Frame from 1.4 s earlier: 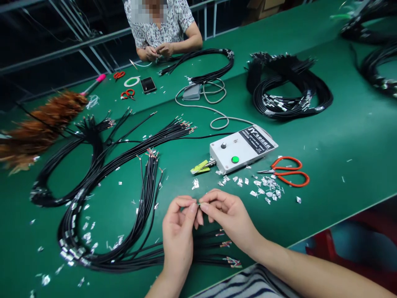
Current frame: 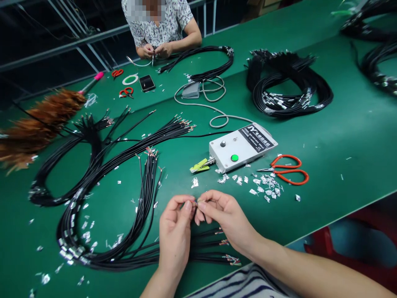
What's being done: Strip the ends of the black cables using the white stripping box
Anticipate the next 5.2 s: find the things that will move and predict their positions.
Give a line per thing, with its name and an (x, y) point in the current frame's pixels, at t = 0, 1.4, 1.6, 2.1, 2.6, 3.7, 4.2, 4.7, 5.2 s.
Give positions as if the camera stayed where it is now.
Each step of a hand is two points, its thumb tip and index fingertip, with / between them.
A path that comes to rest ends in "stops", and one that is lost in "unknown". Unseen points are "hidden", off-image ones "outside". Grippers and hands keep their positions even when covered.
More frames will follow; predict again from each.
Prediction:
black cable: (154, 243) (154, 240) (146, 242) (143, 226) (152, 210) (155, 207) (142, 208) (123, 201) (147, 207)
black cable: hidden (196, 234) (196, 234) (196, 234) (196, 234) (196, 234) (196, 234) (196, 234) (189, 241)
left hand: (194, 200)/(193, 200) (196, 196)/(199, 203) (193, 190)/(193, 196) (189, 180)/(186, 186) (187, 171)/(186, 174) (188, 170)/(188, 174) (172, 176)/(171, 172) (138, 188)/(141, 187) (204, 233)/(210, 235)
right hand: (197, 202)/(199, 207) (199, 198)/(206, 201) (205, 191)/(211, 192) (203, 170)/(203, 168) (203, 162)/(207, 167) (248, 171)/(240, 175) (235, 191)/(228, 190) (217, 239)/(207, 244) (225, 212)/(218, 215)

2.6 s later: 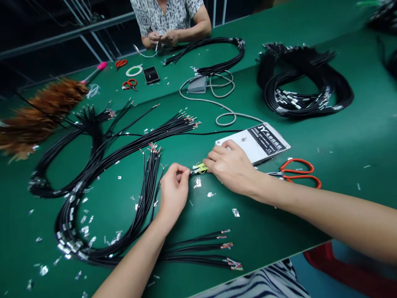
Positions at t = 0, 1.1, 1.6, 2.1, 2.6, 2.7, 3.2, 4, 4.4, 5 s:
black cable: (153, 215) (156, 212) (141, 212) (121, 200) (147, 209) stops
black cable: (200, 237) (200, 237) (200, 237) (200, 237) (190, 245) (192, 248) (177, 240) (157, 253) stops
left hand: (191, 170)/(188, 174) (192, 169)/(191, 174) (175, 175)/(173, 171) (139, 184)/(141, 183) (205, 236)/(212, 239) (206, 235)/(212, 242) (201, 217)/(204, 227) (193, 213)/(190, 218) (192, 211)/(189, 216) (191, 209)/(191, 200)
right hand: (208, 162)/(212, 167) (256, 174)/(248, 178) (242, 196)/(234, 194) (219, 244)/(208, 248) (229, 217)/(222, 219) (229, 216)/(221, 219) (221, 239)/(210, 238) (189, 211)/(192, 212) (187, 210)/(190, 205) (186, 208)/(191, 212)

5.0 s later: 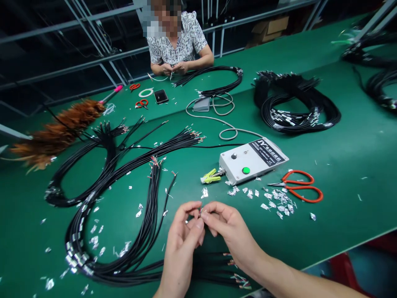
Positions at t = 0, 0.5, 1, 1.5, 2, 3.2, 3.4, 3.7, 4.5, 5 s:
left hand: (203, 214)/(201, 207) (201, 210)/(198, 213) (199, 210)/(197, 216) (197, 212)/(196, 217) (198, 212)/(196, 217) (196, 213)/(194, 217) (195, 213)/(193, 217) (195, 215)/(193, 217) (199, 217)/(194, 220) (201, 217)/(196, 222)
right hand: (199, 213)/(202, 219) (199, 214)/(202, 218) (200, 217)/(200, 213) (197, 215)/(200, 219) (197, 215)/(200, 220) (196, 214)/(197, 223) (196, 215)/(196, 225) (197, 217)/(201, 230) (198, 218)/(202, 225) (201, 218)/(205, 226)

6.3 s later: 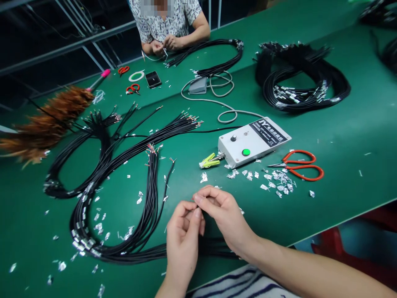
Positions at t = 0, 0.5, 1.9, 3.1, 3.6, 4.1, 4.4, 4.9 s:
left hand: (201, 206)/(201, 213) (197, 208)/(198, 215) (198, 211)/(199, 221) (201, 212)/(203, 213) (199, 203)/(198, 208) (203, 211)/(205, 209) (204, 207)/(202, 209) (200, 203)/(198, 205)
right hand: (193, 196)/(198, 205) (195, 205)/(197, 209) (194, 207)/(199, 209) (202, 208)/(205, 215) (202, 209)/(205, 218) (202, 210)/(208, 219) (202, 210)/(206, 221) (201, 205)/(206, 220)

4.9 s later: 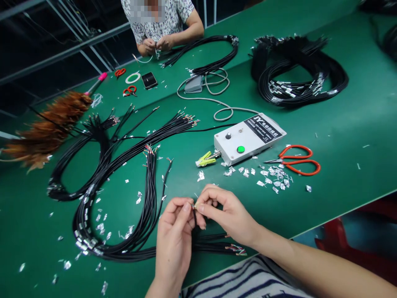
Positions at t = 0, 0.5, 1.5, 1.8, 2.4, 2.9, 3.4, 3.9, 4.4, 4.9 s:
black cable: (169, 236) (172, 237) (173, 238) (173, 238) (173, 237) (174, 233) stops
left hand: (194, 202)/(193, 203) (197, 199)/(196, 204) (198, 200)/(198, 206) (198, 201)/(197, 202) (200, 203)/(200, 207) (201, 202)/(199, 203) (205, 202)/(200, 200) (198, 198)/(198, 203) (199, 200)/(198, 203) (200, 196)/(197, 198)
right hand: (195, 203)/(201, 218) (204, 200)/(201, 205) (203, 208)/(199, 203) (205, 203)/(202, 209) (204, 203)/(207, 214) (202, 200)/(206, 209) (205, 202)/(206, 211) (201, 200)/(205, 209) (201, 199)/(205, 208) (203, 198)/(205, 207)

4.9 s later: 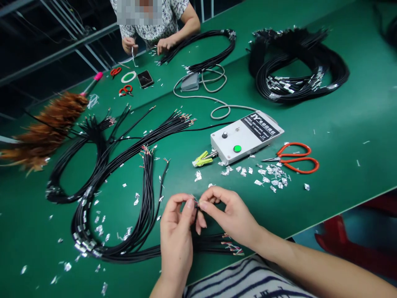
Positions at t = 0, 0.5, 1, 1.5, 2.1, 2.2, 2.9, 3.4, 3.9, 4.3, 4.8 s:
black cable: (172, 235) (173, 237) (169, 239) (171, 238) (174, 235) (175, 232) (169, 222) (167, 217) (162, 204) stops
left hand: (194, 198)/(192, 199) (202, 206)/(200, 212) (196, 208)/(195, 215) (200, 208)/(197, 212) (199, 199)/(199, 204) (199, 199)/(199, 204) (193, 190)/(196, 195) (194, 181)/(194, 187) (188, 168)/(187, 171) (188, 166)/(188, 169) (187, 165)/(189, 168)
right hand: (199, 199)/(201, 209) (199, 198)/(196, 196) (191, 200)/(194, 205) (198, 201)/(198, 206) (206, 196)/(207, 204) (206, 195)/(208, 203) (208, 182)/(207, 186) (203, 175)/(205, 180) (199, 157)/(206, 162) (204, 154)/(209, 161) (206, 157)/(208, 158)

